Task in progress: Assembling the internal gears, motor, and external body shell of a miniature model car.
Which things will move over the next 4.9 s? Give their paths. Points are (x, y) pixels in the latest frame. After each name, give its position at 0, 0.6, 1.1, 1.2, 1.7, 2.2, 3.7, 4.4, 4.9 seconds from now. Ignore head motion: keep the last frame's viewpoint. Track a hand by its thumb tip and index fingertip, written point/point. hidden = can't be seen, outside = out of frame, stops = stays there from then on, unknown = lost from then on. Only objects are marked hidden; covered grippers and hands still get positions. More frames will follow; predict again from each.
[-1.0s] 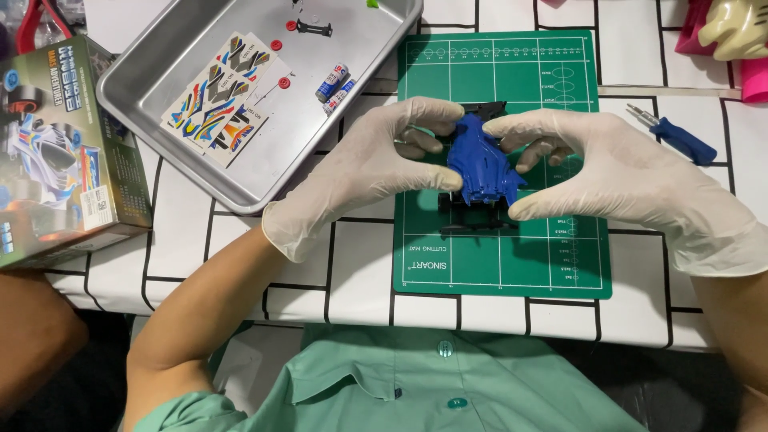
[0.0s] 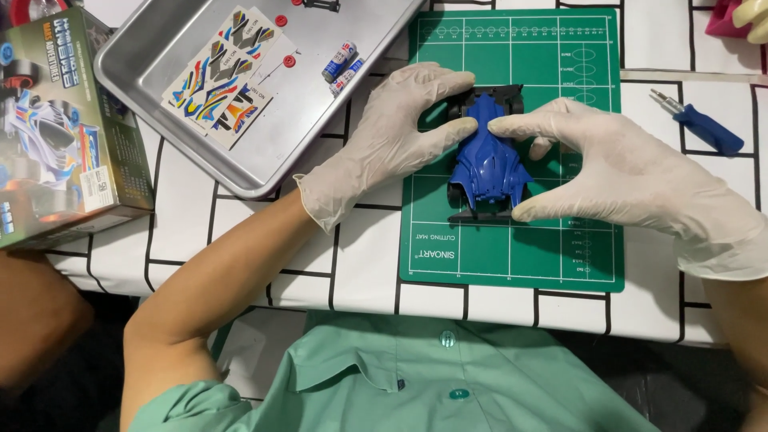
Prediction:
blue car body shell: (488, 154) (486, 152) (485, 150) (484, 150) (485, 150) (480, 150) (431, 111) (432, 129) (432, 129)
left hand: (470, 125)/(471, 79) (475, 139)/(472, 79) (475, 136)/(471, 80) (475, 135)/(471, 80) (476, 135)/(472, 81) (476, 125)/(471, 73) (431, 149)/(465, 38) (424, 122)/(449, 48) (332, 13)/(337, 12)
right hand: (521, 219)/(491, 130) (517, 221)/(486, 132) (515, 220)/(486, 128) (516, 220)/(484, 128) (516, 219)/(486, 128) (548, 102)/(542, 66) (533, 124)/(522, 76) (529, 126)/(517, 85) (537, 120)/(526, 83)

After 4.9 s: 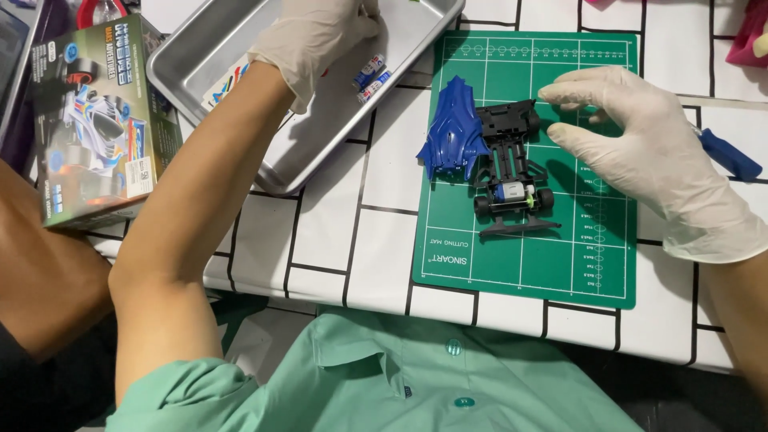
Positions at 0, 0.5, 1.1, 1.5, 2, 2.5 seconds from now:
small black plastic clip: hidden hidden (517, 123) (514, 121) (503, 154) (498, 155)
right hand: (554, 134)/(545, 98) (557, 115)/(566, 90) (521, 135)/(535, 123) (518, 131)/(536, 121) (526, 151)/(517, 154) (521, 150)/(513, 154)

